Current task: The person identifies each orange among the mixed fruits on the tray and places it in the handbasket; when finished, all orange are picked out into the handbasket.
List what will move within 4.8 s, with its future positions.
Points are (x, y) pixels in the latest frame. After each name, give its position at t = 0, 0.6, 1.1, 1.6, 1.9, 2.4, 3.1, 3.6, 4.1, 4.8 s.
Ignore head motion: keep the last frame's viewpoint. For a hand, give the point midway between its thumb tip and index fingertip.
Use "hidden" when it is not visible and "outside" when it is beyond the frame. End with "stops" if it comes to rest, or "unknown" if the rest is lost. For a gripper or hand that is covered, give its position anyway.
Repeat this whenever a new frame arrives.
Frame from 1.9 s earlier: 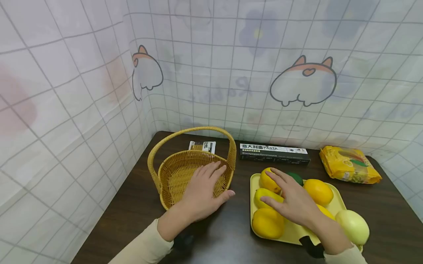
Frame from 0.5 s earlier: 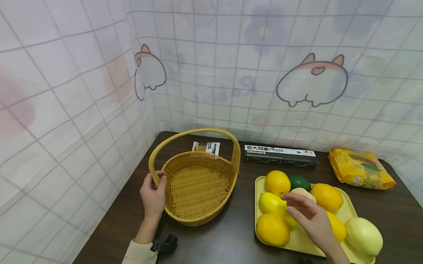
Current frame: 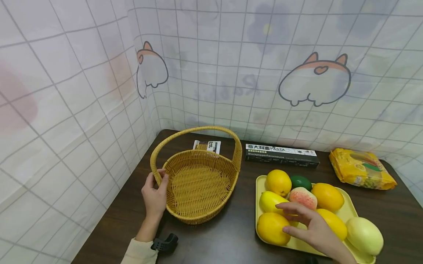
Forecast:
orange: (273, 229) (273, 228) (273, 228) (273, 228) (273, 225) (275, 223) (279, 212) (267, 205) (245, 195) (220, 193)
right hand: (277, 211) (274, 220) (268, 223) (266, 222) (267, 218) (270, 214) (277, 201) (266, 195) (243, 187) (218, 186)

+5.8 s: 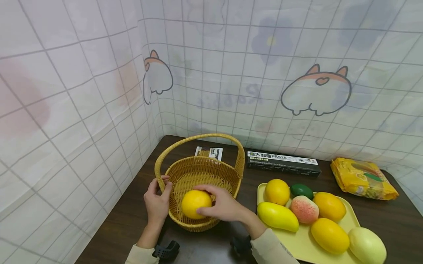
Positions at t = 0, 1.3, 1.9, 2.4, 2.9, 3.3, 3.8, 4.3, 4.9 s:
right hand: (195, 196) (189, 200) (202, 197) (228, 187) (254, 177) (272, 173) (283, 172) (280, 175) (267, 182)

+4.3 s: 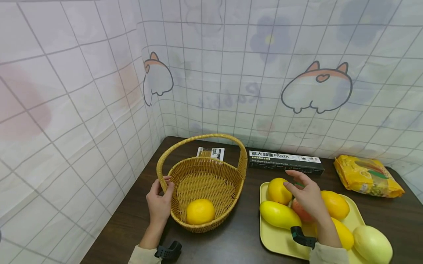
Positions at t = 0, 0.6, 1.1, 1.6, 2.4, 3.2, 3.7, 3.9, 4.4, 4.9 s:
orange: (280, 191) (274, 190) (271, 189) (270, 188) (278, 177) (252, 180) (234, 186) (227, 188) (208, 189) (201, 181)
right hand: (282, 174) (269, 181) (265, 182) (267, 180) (275, 169) (248, 171) (230, 179) (224, 181) (207, 183) (201, 174)

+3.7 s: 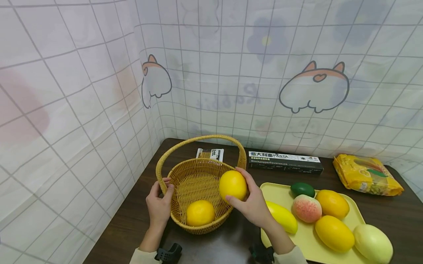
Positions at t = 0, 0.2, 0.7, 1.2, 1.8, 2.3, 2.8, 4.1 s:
orange: (233, 186) (226, 189) (206, 190) (199, 182) (195, 184) (195, 186) (186, 191) (200, 186)
right hand: (230, 180) (223, 182) (207, 184) (200, 175) (195, 175) (195, 178) (191, 186) (214, 188)

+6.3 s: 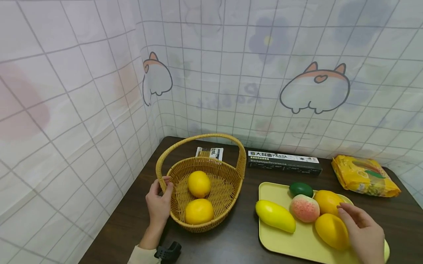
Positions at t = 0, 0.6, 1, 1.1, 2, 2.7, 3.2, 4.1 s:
orange: (332, 232) (329, 235) (328, 238) (327, 238) (326, 233) (310, 212) (284, 205) (249, 184)
right hand: (333, 203) (319, 215) (317, 222) (317, 223) (317, 220) (303, 200) (276, 197) (242, 176)

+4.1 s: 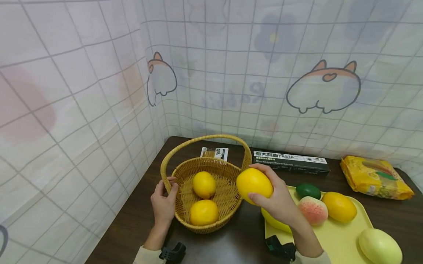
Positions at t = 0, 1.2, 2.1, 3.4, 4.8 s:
orange: (254, 186) (233, 186) (220, 190) (221, 192) (229, 191)
right hand: (247, 178) (230, 179) (215, 186) (217, 187) (261, 173)

